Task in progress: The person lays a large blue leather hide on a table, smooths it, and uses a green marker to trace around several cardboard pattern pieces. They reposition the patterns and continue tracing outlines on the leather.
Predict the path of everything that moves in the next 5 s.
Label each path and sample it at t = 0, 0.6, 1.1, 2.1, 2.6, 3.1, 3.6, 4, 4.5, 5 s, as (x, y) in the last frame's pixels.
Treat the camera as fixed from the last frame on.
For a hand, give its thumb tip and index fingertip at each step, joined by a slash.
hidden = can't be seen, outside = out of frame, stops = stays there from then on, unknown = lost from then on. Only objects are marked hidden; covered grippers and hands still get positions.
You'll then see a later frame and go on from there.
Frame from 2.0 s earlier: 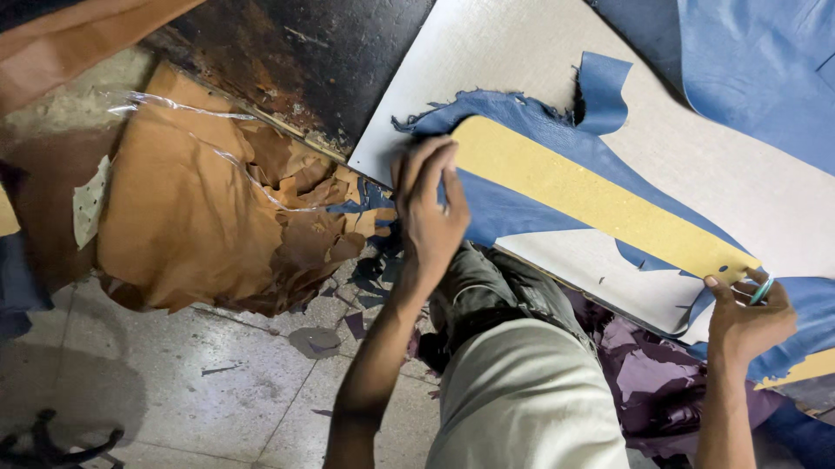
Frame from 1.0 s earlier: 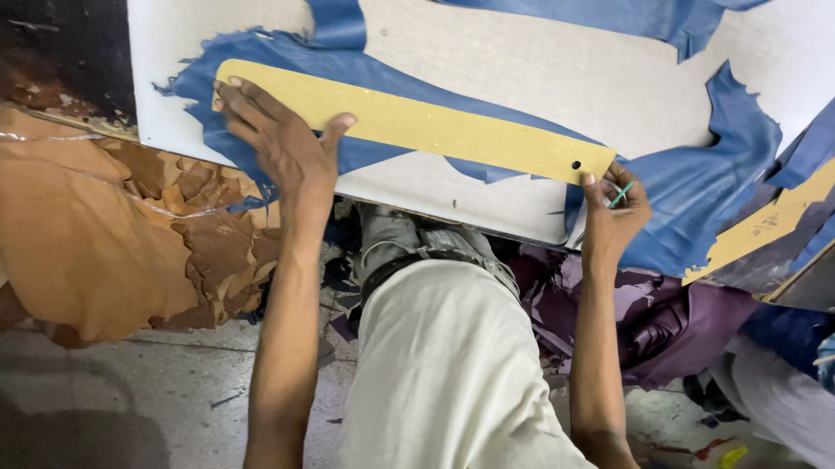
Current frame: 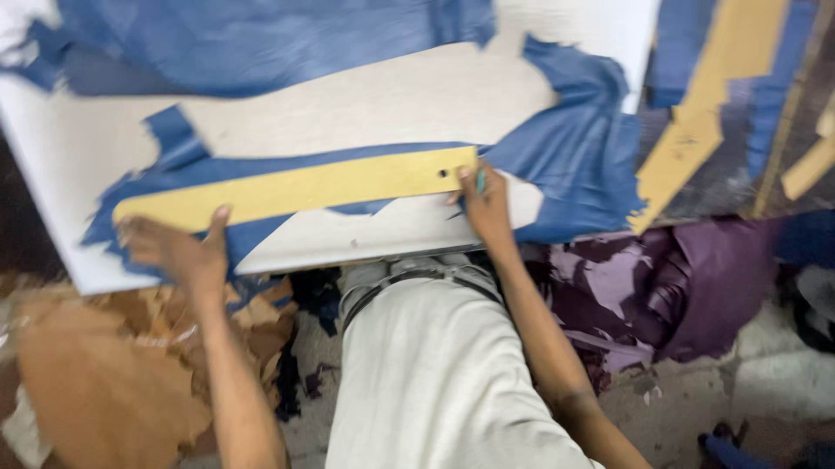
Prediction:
long yellow cardboard pattern strip: (298, 189) (523, 52) outside (591, 58) stops
slim teal-green knife-like marking tool: (480, 184) (635, 251) (628, 156) (703, 77) (721, 80) (582, 115) (440, 150) (464, 174) (442, 201) (442, 203)
left hand: (227, 209)/(131, 222) (409, 189)/(382, 147) (424, 205)/(408, 165) (389, 178)/(376, 141) (342, 197)/(297, 155) (356, 203)/(270, 162) (345, 211)/(328, 159) (337, 216)/(334, 168) (336, 222)/(333, 177) (338, 223)/(335, 179)
right hand: (461, 167)/(453, 173) (658, 230)/(637, 230) (656, 118)/(630, 124) (656, 97)/(699, 59) (652, 88)/(675, 73) (706, 92)/(718, 88) (408, 155)/(424, 151) (434, 174)/(440, 166) (425, 200)/(427, 187) (427, 197)/(428, 187)

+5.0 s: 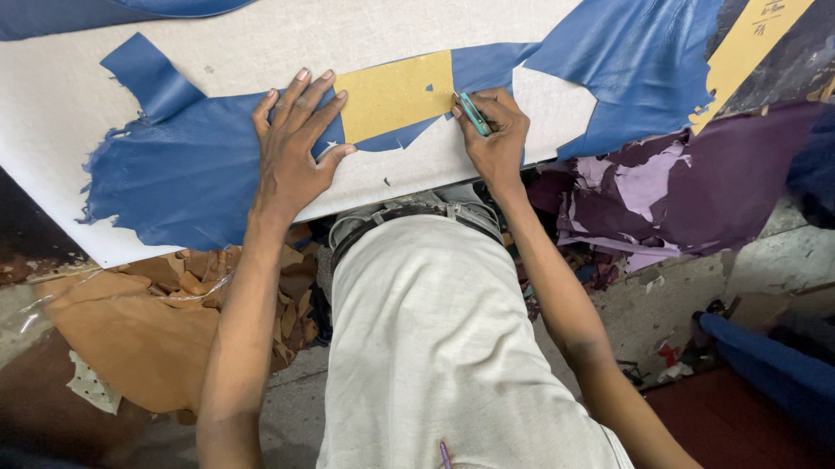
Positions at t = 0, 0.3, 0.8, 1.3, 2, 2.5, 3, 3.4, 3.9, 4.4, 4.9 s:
slim teal-green knife-like marking tool: (474, 115) (490, 71) (445, 57) (561, 47) (439, 90) (354, 120) (415, 112) (461, 107) (514, 100) (505, 122) (535, 106)
tapered yellow cardboard pattern: (394, 96) (398, 89) (403, 100) (403, 100) (403, 100) (403, 100) (403, 100) (403, 100) (403, 100) (404, 93) (475, 124)
thin blue leather offcut: hidden hidden hidden hidden hidden hidden hidden hidden hidden (475, 75) (484, 93)
left hand: (358, 155)/(347, 100) (409, 164)/(388, 91) (458, 166)/(431, 109) (443, 163)/(427, 100) (404, 155)/(429, 94) (421, 87)/(425, 85) (402, 86)/(443, 74) (405, 76)/(466, 61) (384, 83)/(445, 65) (405, 130)/(396, 65) (496, 119)/(506, 104)
right hand: (455, 110)/(456, 97) (477, 82)/(473, 61) (387, 94)/(352, 59) (483, 70)/(462, 46) (462, 144)/(466, 121) (357, 139)/(358, 109) (357, 151)/(357, 126) (398, 174)/(369, 141) (455, 131)/(423, 116) (507, 132)/(501, 109) (513, 101)/(504, 112)

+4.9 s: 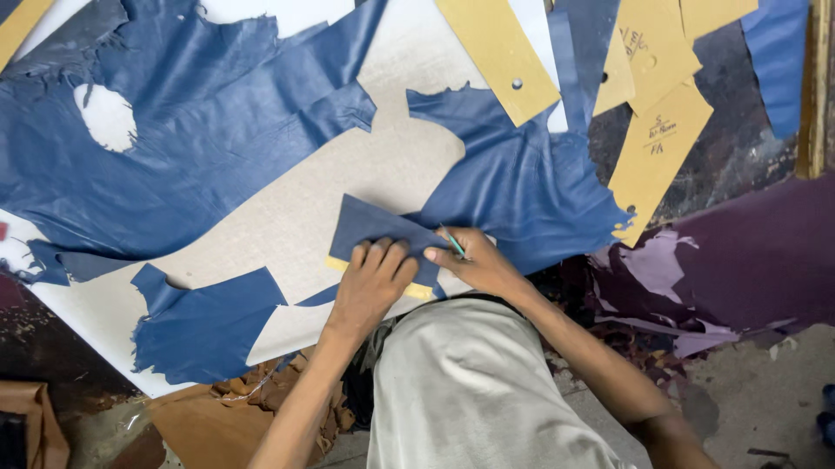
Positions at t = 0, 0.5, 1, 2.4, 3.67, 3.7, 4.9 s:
slim teal-green knife-like marking tool: (455, 244) (557, 113) (489, 224) (332, 267) (392, 220) (386, 225) (446, 246)
ragged blue leather piece with a rectangular tab: (202, 323) (202, 323) (202, 323) (161, 282) (248, 269) (247, 266) (282, 275)
tapered yellow cardboard pattern: (385, 279) (470, 89) (486, 91) stops
tapered dark blue leather panel: (385, 241) (484, 65) (506, 74) stops
thin blue leather offcut: (404, 242) (414, 255) (400, 295) hidden hidden hidden hidden
left hand: (404, 271)/(408, 260) (407, 234)/(397, 215) (366, 325)/(378, 303) (123, 317)/(105, 314) (262, 303)/(252, 291) (260, 302)/(252, 291) (408, 277)/(384, 235)
right hand: (429, 247)/(431, 251) (517, 114)/(526, 108) (460, 208)/(454, 210) (279, 277)/(302, 259) (374, 237)/(399, 225) (371, 238)/(397, 227) (427, 246)/(434, 241)

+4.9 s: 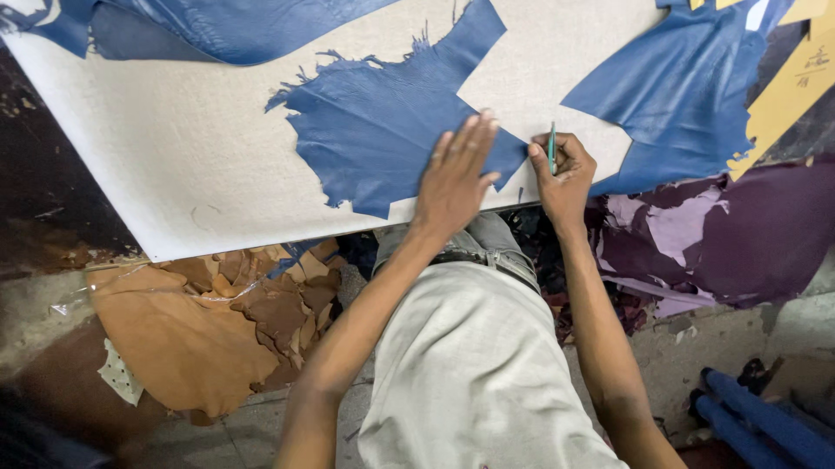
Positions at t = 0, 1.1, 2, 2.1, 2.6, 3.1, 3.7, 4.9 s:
slim teal-green knife-like marking tool: (552, 147) (773, 140) (821, 113) (761, 119) (691, 134) (610, 151) (660, 149) (522, 185)
small rectangular yellow pattern with writing: hidden hidden outside outside (810, 53) (673, 94) (617, 84) (440, 162)
left hand: (504, 173)/(494, 118) (330, 187)/(295, 160) (313, 188)/(284, 163) unknown
right hand: (530, 143)/(536, 141) (750, 118)/(757, 117) outside/(829, 93) (777, 90)/(770, 96) (683, 159)/(671, 127) (618, 139)/(614, 130) (656, 101)/(661, 109) (488, 188)/(495, 169)

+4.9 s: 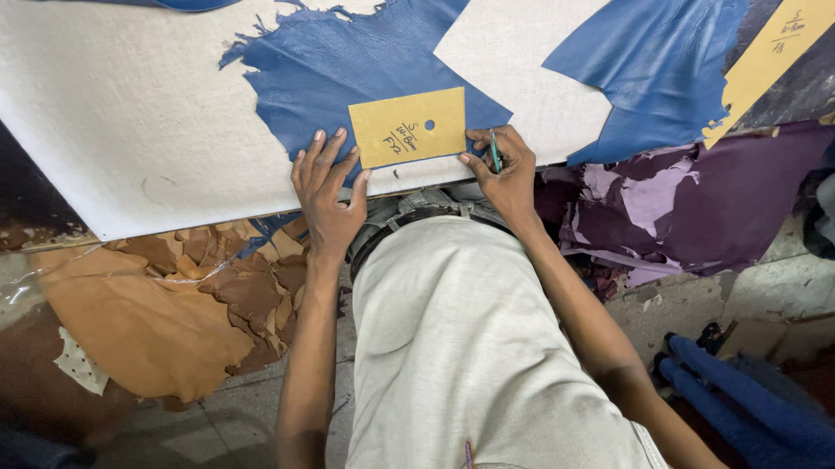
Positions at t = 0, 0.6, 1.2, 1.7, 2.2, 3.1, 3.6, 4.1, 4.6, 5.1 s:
slim teal-green knife-like marking tool: (494, 154) (500, 150) (461, 94) (465, 95) (468, 96) (368, 126) (422, 138) (472, 149) (519, 159) (537, 127)
small rectangular yellow pattern with writing: (408, 128) (412, 128) (417, 132) (417, 132) (417, 132) (417, 132) (417, 132) (417, 132) (417, 132) (442, 126)
left hand: (367, 174)/(359, 155) (371, 174)/(364, 154) (450, 188)/(425, 132) (440, 189)/(429, 122) (424, 190)/(432, 120) (405, 107)/(464, 89) unknown
right hand: (460, 157)/(467, 137) (465, 157)/(473, 137) (397, 118)/(369, 86) (510, 110)/(494, 85) (470, 123)/(476, 95) (372, 144)/(373, 120) (369, 140)/(368, 121) (410, 202)/(397, 173) (456, 177)/(434, 157) (534, 133)/(532, 117)

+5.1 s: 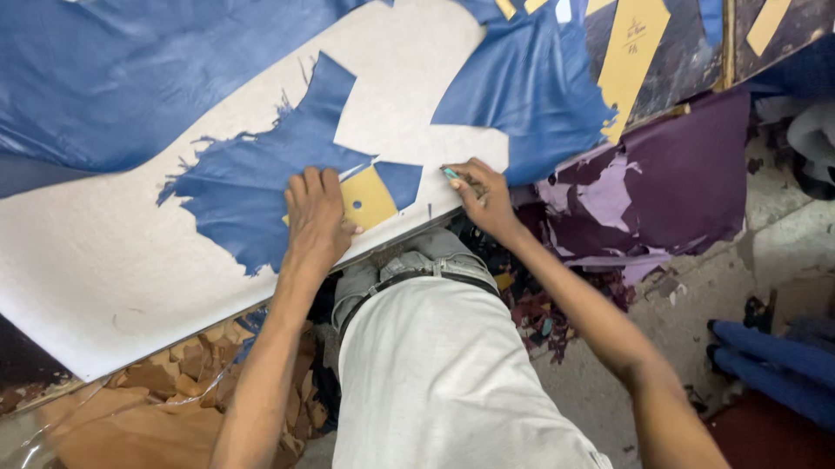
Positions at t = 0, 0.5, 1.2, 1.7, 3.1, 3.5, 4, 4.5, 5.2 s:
slim teal-green knife-like marking tool: (451, 175) (496, 180) (283, 152) hidden (543, 209) (575, 178) (446, 139) (471, 148) (479, 181)
ragged blue leather piece with a rectangular tab: (261, 176) (261, 176) (277, 165) (310, 164) hidden hidden hidden hidden hidden
wrinkled irregular blue leather piece: (528, 91) (528, 91) (528, 91) (528, 91) (538, 90) (540, 113) (316, 137) (332, 150) (327, 165)
small rectangular yellow pattern with writing: (352, 202) (456, 208) outside outside outside outside outside hidden hidden
rectangular dark blue leather panel: hidden (426, 171) outside outside outside outside outside hidden hidden
left hand: (358, 228)/(336, 181) (453, 196)/(456, 183) (216, 150)/(204, 169) (228, 157)/(233, 175) (461, 68)/(437, 53) (477, 88)/(463, 112) (256, 202)/(257, 221) (318, 197)/(296, 173) (423, 179)/(393, 137)
right hand: (450, 180)/(445, 167) (465, 180)/(460, 180) (301, 161)/(280, 140) (376, 221)/(365, 196) (532, 184)/(527, 186) (556, 154)/(556, 154) (417, 141)/(420, 138) (462, 136)/(469, 161) (470, 155)/(482, 174)

